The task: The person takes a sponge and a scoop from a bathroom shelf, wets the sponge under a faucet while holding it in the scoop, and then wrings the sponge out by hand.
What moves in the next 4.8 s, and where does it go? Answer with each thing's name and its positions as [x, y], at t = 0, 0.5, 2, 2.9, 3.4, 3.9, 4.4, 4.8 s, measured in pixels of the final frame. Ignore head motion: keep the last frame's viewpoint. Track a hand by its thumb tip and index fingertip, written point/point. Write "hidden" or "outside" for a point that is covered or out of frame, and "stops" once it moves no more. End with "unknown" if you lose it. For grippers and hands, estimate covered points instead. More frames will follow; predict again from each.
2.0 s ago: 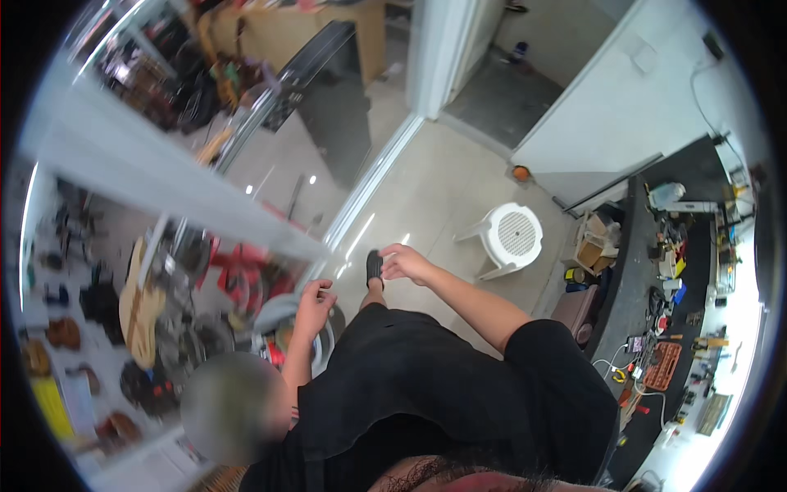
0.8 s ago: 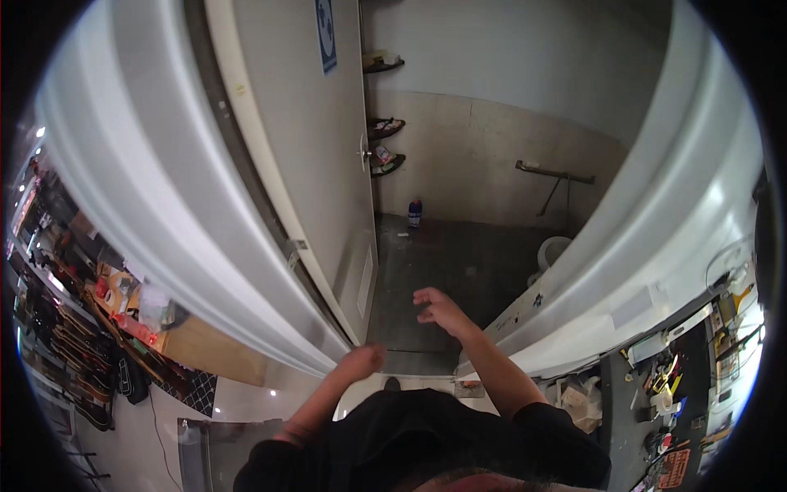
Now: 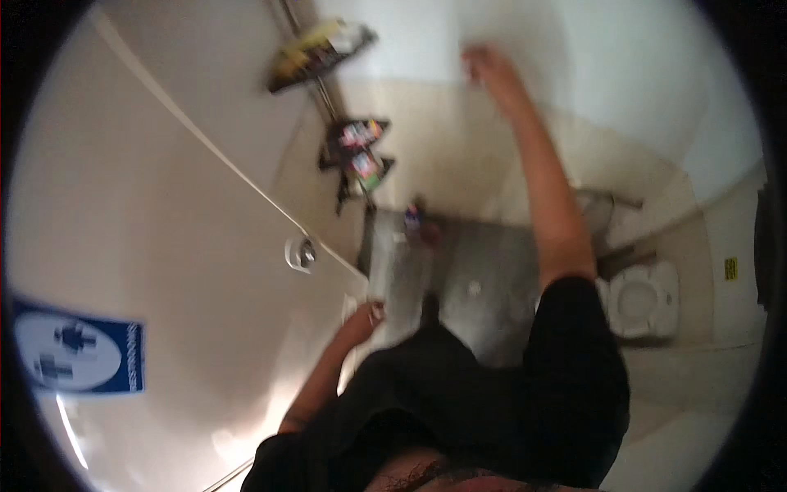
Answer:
orange plastic scoop: hidden hidden hidden hidden [453, 87] [413, 157] [391, 179] [420, 179]
crumpled brown rag: hidden hidden hidden hidden [444, 82] [413, 140] [412, 122] [449, 92]
left hand: [386, 319]/[384, 305] [388, 279]/[386, 271] [373, 246]/[372, 239] [413, 219]/[416, 212] [462, 101]/[495, 115] [416, 183]/[423, 193] [393, 200]/[402, 211] [417, 200]/[428, 212]
right hand: [476, 58]/[472, 59] [500, 109]/[490, 106] unknown

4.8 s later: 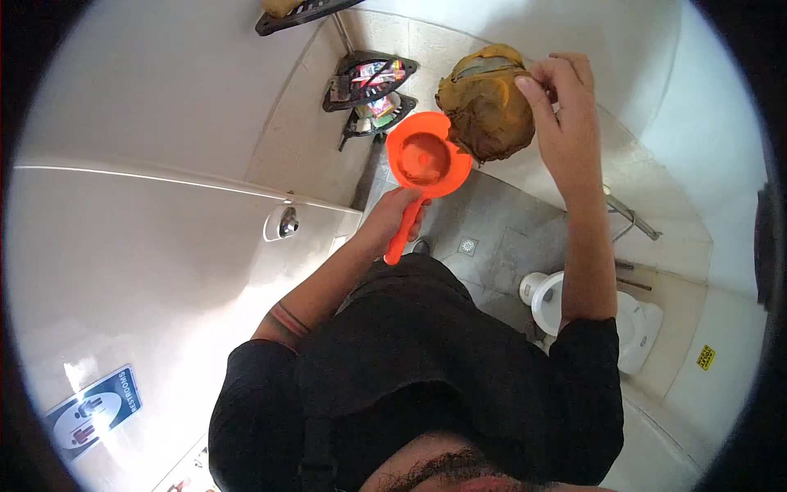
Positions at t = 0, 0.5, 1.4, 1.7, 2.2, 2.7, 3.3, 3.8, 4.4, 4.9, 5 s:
orange plastic scoop: [425, 164] [448, 159] [449, 159] [464, 164] [456, 183] [430, 158] [385, 153] [385, 154] [392, 145] [473, 155] [505, 179]
crumpled brown rag: [488, 105] [484, 136] [491, 122] [508, 124] [490, 146] [448, 119] [364, 68] [357, 70] stops
pale yellow rectangular sponge: outside outside outside outside outside outside outside outside outside [523, 121] [540, 189]
left hand: [417, 190]/[426, 203] [449, 182]/[457, 196] [449, 177]/[460, 190] [458, 183]/[463, 198] [454, 197]/[455, 211] [430, 175]/[434, 189] [378, 175]/[390, 186] [382, 172]/[394, 183] [387, 169]/[394, 180] [456, 173]/[453, 186] [485, 192]/[478, 203]
right hand: [525, 77]/[537, 74] [508, 109]/[518, 107] [517, 84]/[529, 85] [535, 94]/[542, 94] [517, 126]/[523, 127] [470, 100]/[477, 103] [381, 51]/[383, 52] [375, 26]/[372, 20] outside [516, 143]/[527, 134] [532, 206]/[553, 192]

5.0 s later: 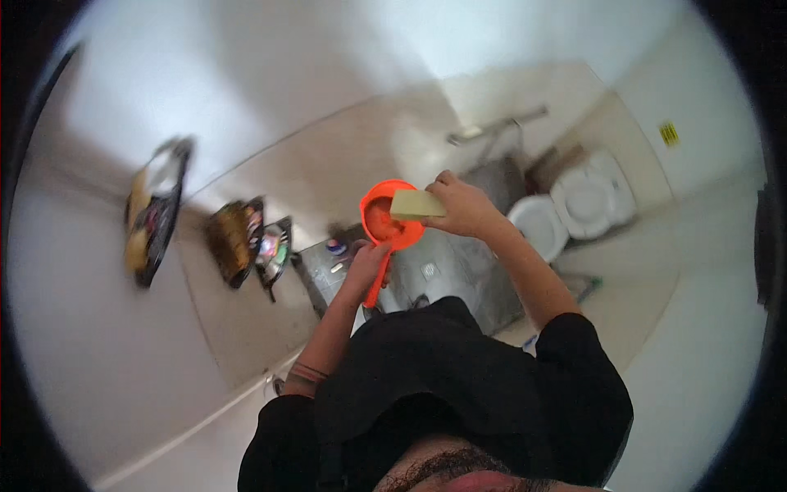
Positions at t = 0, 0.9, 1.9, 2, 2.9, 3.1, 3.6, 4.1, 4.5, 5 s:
orange plastic scoop: [392, 220] [496, 305] [490, 320] stops
pale yellow rectangular sponge: [417, 205] [501, 308] [492, 322] [490, 323] [487, 322] [488, 321] [488, 328] [493, 331] [487, 326] [487, 328]
left hand: [388, 244]/[392, 255] [488, 300]/[480, 299] [483, 318]/[476, 317] stops
right hand: [425, 221]/[430, 194] [517, 348]/[518, 363] [485, 331]/[495, 327] [484, 333]/[493, 329] [484, 324]/[490, 327] [482, 322]/[488, 326] [485, 325]/[486, 334] [491, 325]/[492, 334] [484, 323]/[487, 330] [483, 326]/[486, 332]

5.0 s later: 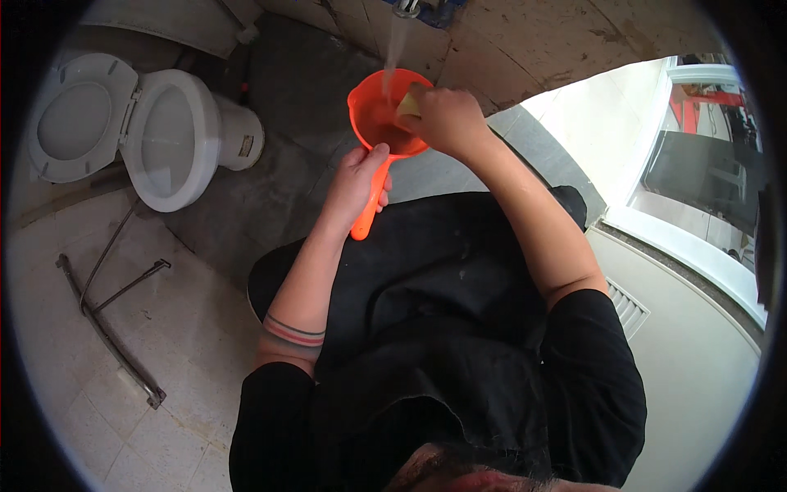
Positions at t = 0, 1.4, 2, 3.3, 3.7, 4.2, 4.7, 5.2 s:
orange plastic scoop: [390, 121] [392, 117] [395, 123] [383, 147] [387, 153] [389, 150] stops
pale yellow rectangular sponge: [407, 108] [410, 106] [400, 91] [383, 133] [385, 135] [390, 132] stops
left hand: [388, 144]/[389, 161] [389, 140]/[390, 158] [392, 144]/[391, 163] [392, 171]/[390, 183] [399, 177]/[396, 183] [402, 174]/[397, 179] [400, 176]/[394, 180] [399, 180]/[394, 182]
right hand: [405, 119]/[416, 102] [409, 118]/[419, 100] [398, 100]/[407, 76] [389, 100]/[384, 93] [392, 110]/[386, 99] [397, 107]/[389, 97] [397, 106]/[387, 96] [442, 39]/[433, 33]

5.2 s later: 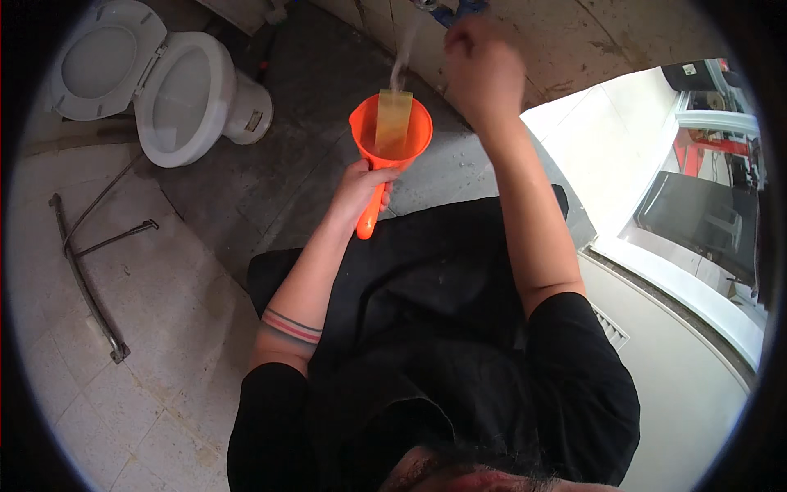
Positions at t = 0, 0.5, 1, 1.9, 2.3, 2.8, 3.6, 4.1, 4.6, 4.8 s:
orange plastic scoop: [390, 137] [395, 129] [406, 134] [404, 138] [402, 139] [405, 138] [385, 123] [396, 139] [402, 142] [407, 145]
pale yellow rectangular sponge: [393, 121] [399, 114] [408, 119] [431, 118] [430, 121] [439, 121] [391, 111] [435, 115] [436, 118] [441, 121]
left hand: [396, 170]/[391, 171] [395, 171]/[389, 169] [403, 177]/[398, 173] [401, 179]/[398, 172] [400, 178]/[397, 171] [402, 177]/[400, 170] [386, 164]/[382, 161] [394, 178]/[391, 172] [399, 182]/[395, 176] [403, 185]/[399, 179]
right hand: [458, 40]/[451, 35] [416, 52]/[414, 44] [427, 109]/[422, 88] [397, 152]/[396, 150] [398, 152]/[397, 149] [408, 153]/[403, 149] [403, 107]/[400, 84] [398, 144]/[400, 136] [391, 144]/[393, 142] [394, 149]/[395, 143]

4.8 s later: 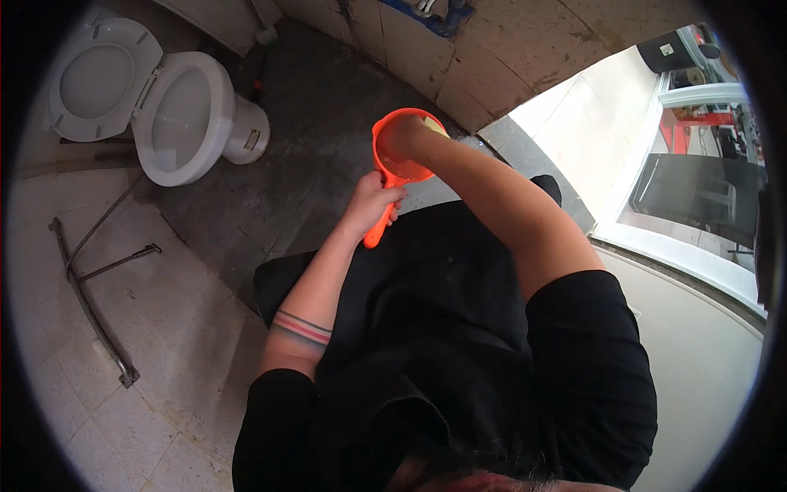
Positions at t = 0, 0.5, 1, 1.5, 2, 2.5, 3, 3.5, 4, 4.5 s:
orange plastic scoop: [406, 151] [398, 148] [399, 150] [403, 144] [392, 141] [398, 142] [403, 144] [404, 142] [402, 142] [390, 140]
left hand: [405, 190]/[400, 185] [401, 185]/[397, 180] [400, 187]/[394, 180] [404, 184]/[398, 175] [395, 179]/[389, 173] [397, 183]/[392, 173] [403, 183]/[397, 177] [403, 182]/[398, 177] [402, 182]/[398, 176] [392, 177]/[388, 173]

